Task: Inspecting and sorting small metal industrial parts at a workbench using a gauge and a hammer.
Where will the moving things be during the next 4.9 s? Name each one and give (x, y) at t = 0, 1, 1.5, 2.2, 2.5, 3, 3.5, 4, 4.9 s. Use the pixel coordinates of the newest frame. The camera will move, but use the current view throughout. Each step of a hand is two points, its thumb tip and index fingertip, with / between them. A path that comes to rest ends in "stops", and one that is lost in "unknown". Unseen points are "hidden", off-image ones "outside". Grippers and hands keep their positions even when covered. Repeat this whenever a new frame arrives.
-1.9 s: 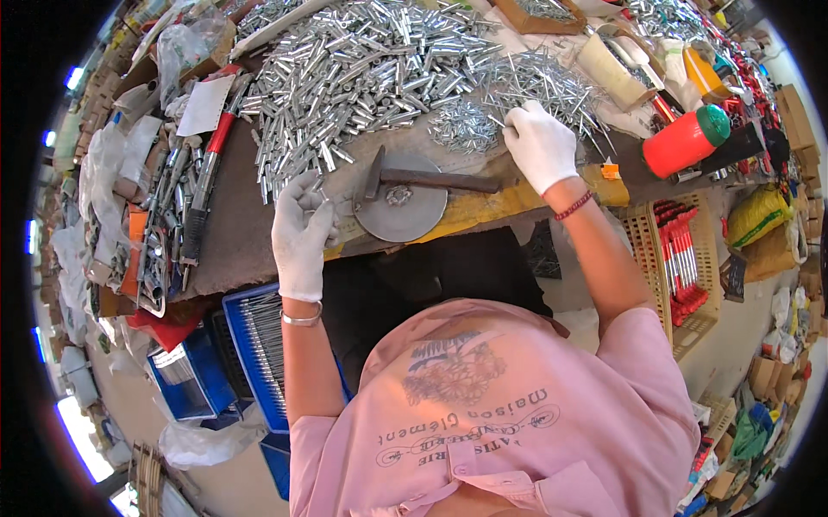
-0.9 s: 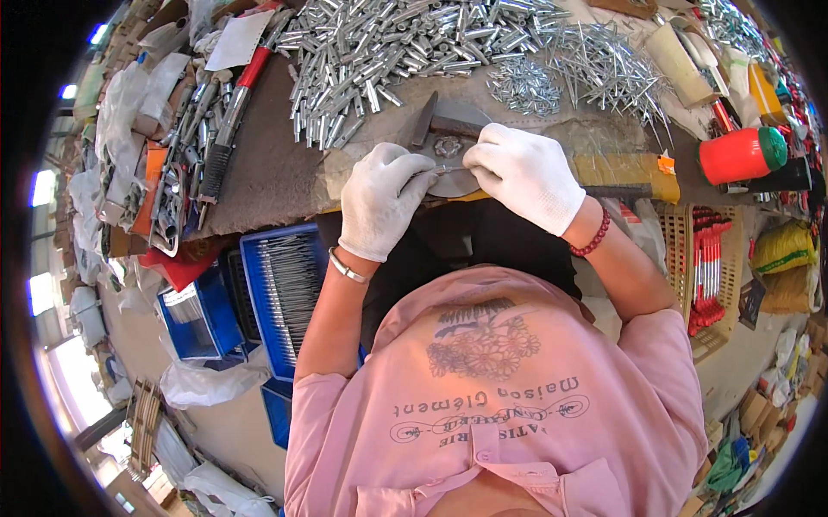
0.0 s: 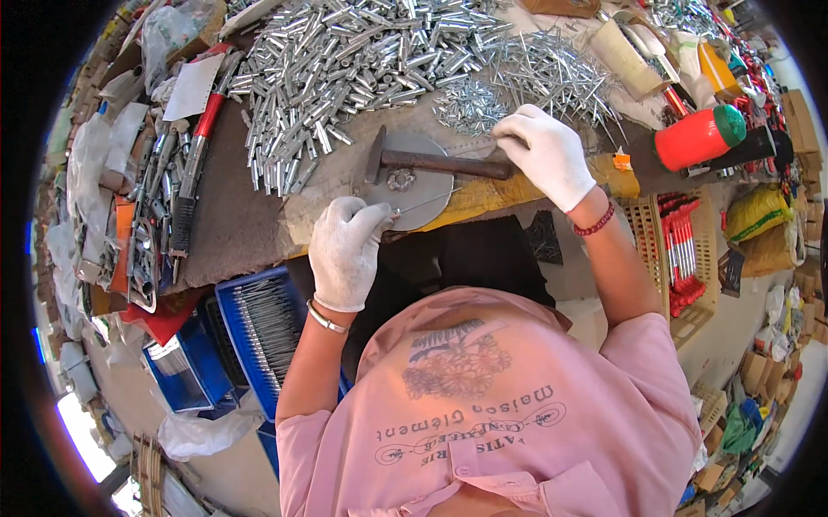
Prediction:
silver metal sleeve: (391, 216) hidden hidden (396, 211) (397, 209) (396, 211) (396, 208) (325, 234) hidden
thin metal rod: (431, 200) hidden hidden (433, 198) (433, 196) (430, 197) (425, 239) (365, 274) hidden
left hand: (384, 222)/(385, 211) (390, 220)/(388, 211) (390, 221)/(387, 210) (391, 218)/(386, 209) (390, 219)/(387, 210) (386, 217)/(385, 209) (385, 238)/(370, 203) (342, 256)/(313, 232) (275, 366)/(265, 372)
right hand: (508, 134)/(505, 131) (411, 206)/(407, 202) (411, 205)/(407, 202) (472, 168)/(455, 142) (485, 209)/(451, 175) (463, 194)/(441, 159) (439, 259)/(432, 253) (430, 249)/(409, 211) (455, 195)/(436, 179)

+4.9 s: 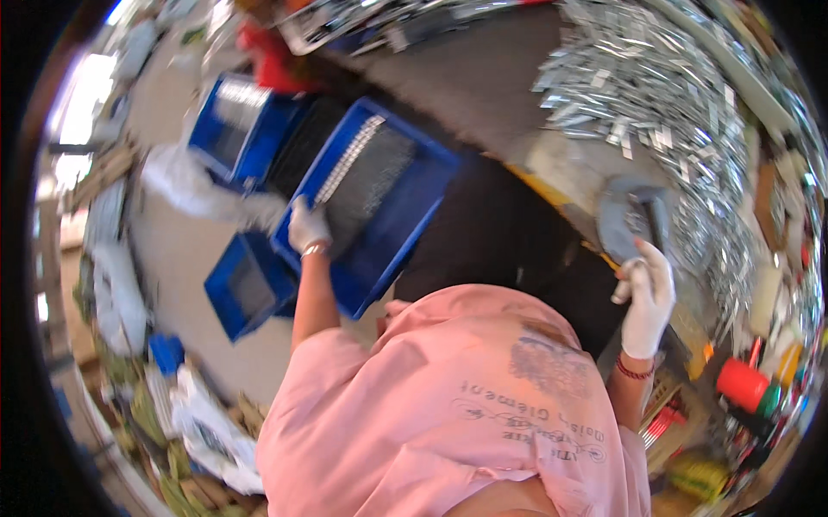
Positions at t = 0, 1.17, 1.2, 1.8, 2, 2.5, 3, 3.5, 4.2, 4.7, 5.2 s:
thin metal rod: hidden hidden hidden (619, 237) (619, 237) (618, 235) (617, 233) (624, 250) stops
left hand: (320, 204)/(306, 199) (592, 217)/(607, 213) (591, 218)/(605, 216) (595, 227)/(596, 219) (595, 227)/(597, 220) (592, 226)/(596, 217) (594, 220)/(599, 213) (588, 230)/(598, 225) (593, 231)/(605, 229) (595, 230)/(602, 226) (592, 224)/(602, 221)
right hand: (638, 266)/(636, 241) (703, 248)/(706, 233) (703, 250)/(705, 235) (630, 248)/(629, 239) (629, 252)/(629, 258) (630, 252)/(628, 251) (629, 247)/(626, 246) (681, 267)/(684, 263) (664, 257)/(664, 254) (623, 243)/(622, 242) (617, 248)/(616, 241)

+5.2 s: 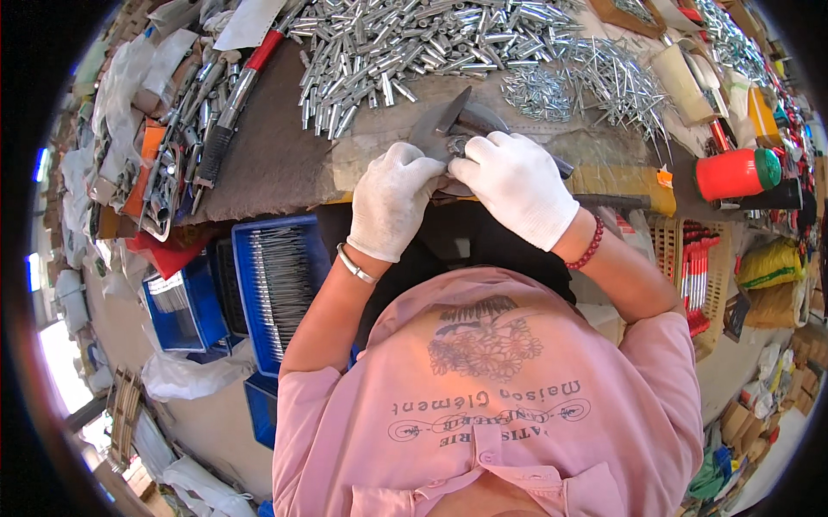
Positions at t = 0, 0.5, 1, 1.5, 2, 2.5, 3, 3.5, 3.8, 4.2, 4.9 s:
hammer with dark wooden handle: (481, 123) (493, 130) (495, 152) (495, 153) (490, 136) stops
silver metal sleeve: (450, 175) (449, 175) (449, 174) (448, 174) (443, 177) (419, 186) (288, 313) hidden hidden hidden hidden
thin metal rod: (487, 170) (485, 169) (481, 171) (479, 172) (469, 202) (442, 226) hidden hidden hidden hidden hidden
left hand: (436, 179)/(438, 170) (439, 183)/(436, 174) (437, 183)/(436, 172) (436, 185)/(435, 175) (431, 188)/(431, 167) (430, 209)/(408, 173) (292, 310)/(281, 314) (280, 314)/(271, 322) (262, 229)/(253, 227) (354, 121)/(336, 115) (415, 182)/(421, 174)
right hand: (470, 179)/(464, 175) (521, 152)/(509, 126) (528, 185)/(510, 148) (522, 188)/(502, 149) (486, 220)/(487, 211) (453, 253)/(441, 242) (505, 163)/(488, 148) (513, 165)/(496, 151) (492, 185)/(471, 173) (534, 195)/(516, 181) (589, 121)/(590, 118)

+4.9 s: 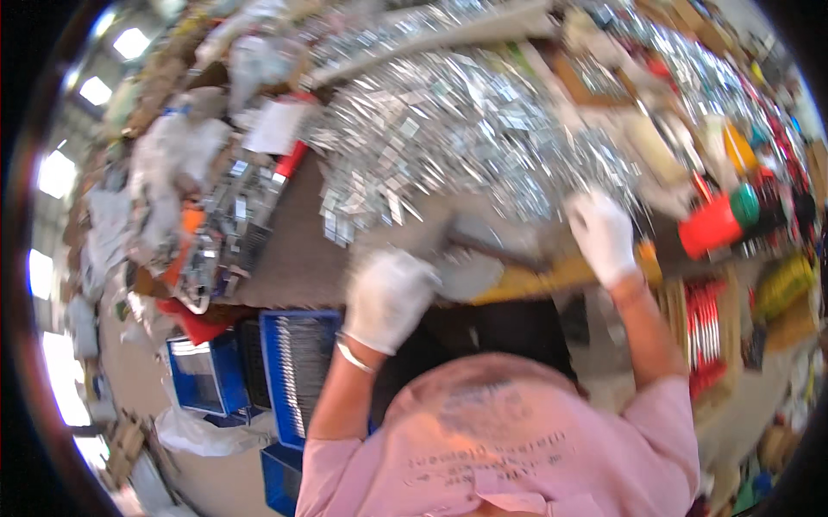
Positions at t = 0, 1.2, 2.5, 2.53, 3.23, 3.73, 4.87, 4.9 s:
left hand: (423, 285)/(426, 279) (446, 281)/(442, 270) (443, 286)/(442, 280) stops
right hand: (571, 212)/(571, 209) (485, 271)/(485, 271) (542, 214)/(538, 206) (545, 214)/(541, 206) (543, 222)/(541, 219) (546, 224)/(542, 222) (478, 271)/(466, 266) (475, 272)/(464, 266)

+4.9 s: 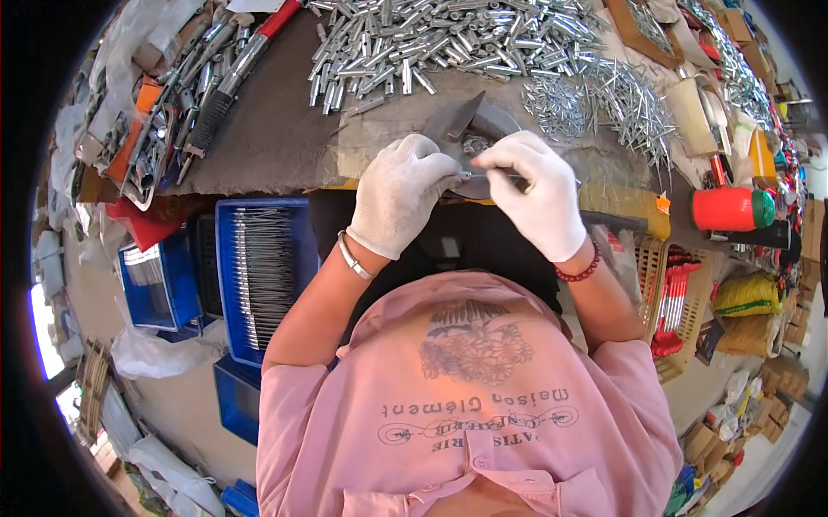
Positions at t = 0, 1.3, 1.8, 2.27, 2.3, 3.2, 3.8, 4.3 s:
hammer with dark wooden handle: (489, 127) (504, 138) (507, 170) (507, 155) (506, 153) (501, 136) stops
silver metal sleeve: (462, 174) (459, 175) (457, 174) (455, 174) (455, 174) (438, 176) (263, 311) hidden
thin metal rod: (481, 174) (496, 174) (483, 175) (488, 176) (487, 175) (453, 223) hidden hidden
left hand: (451, 179)/(453, 174) (452, 177)/(450, 171) (448, 180)/(448, 170) (449, 179)/(448, 172) (449, 178)/(448, 171) (446, 206)/(423, 162) (271, 308)/(261, 310) (237, 296)/(230, 301)
right hand: (493, 172)/(484, 163) (533, 162)/(521, 132) (530, 212)/(520, 170) (527, 197)/(518, 153) (529, 189)/(520, 146) (461, 249)/(455, 226) (532, 163)/(521, 134) (527, 175)/(513, 149)

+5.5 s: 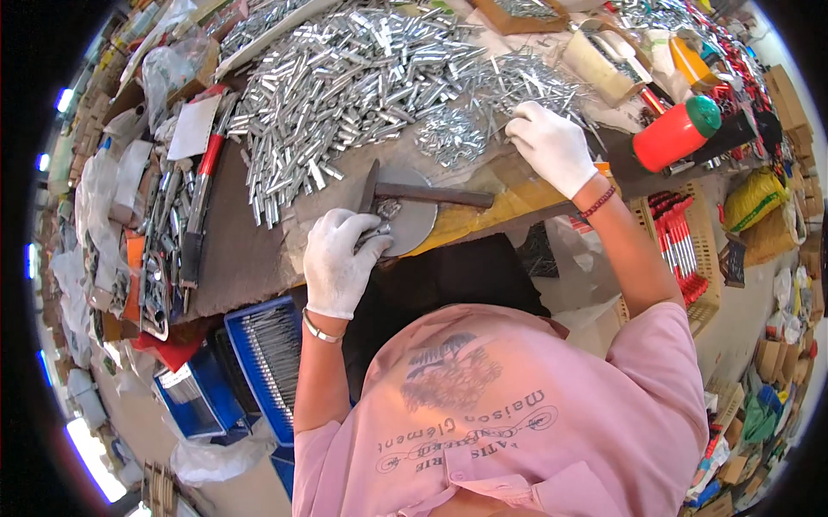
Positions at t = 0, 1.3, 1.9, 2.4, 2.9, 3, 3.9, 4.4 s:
hammer with dark wooden handle: (418, 193) (418, 193) (418, 193) (418, 193) (418, 193) (418, 193) (425, 208) (413, 200)
silver metal sleeve: (376, 231) (390, 237) stops
thin metal rod: hidden (402, 233) (428, 223) (407, 228) (410, 226) (411, 226) stops
right hand: (517, 135)/(517, 134) (414, 219)/(413, 214) (468, 158)/(463, 156) (420, 215)/(413, 213) (402, 226)/(363, 208) (401, 228)/(361, 209) (470, 231)/(439, 214) (451, 218)/(424, 193)

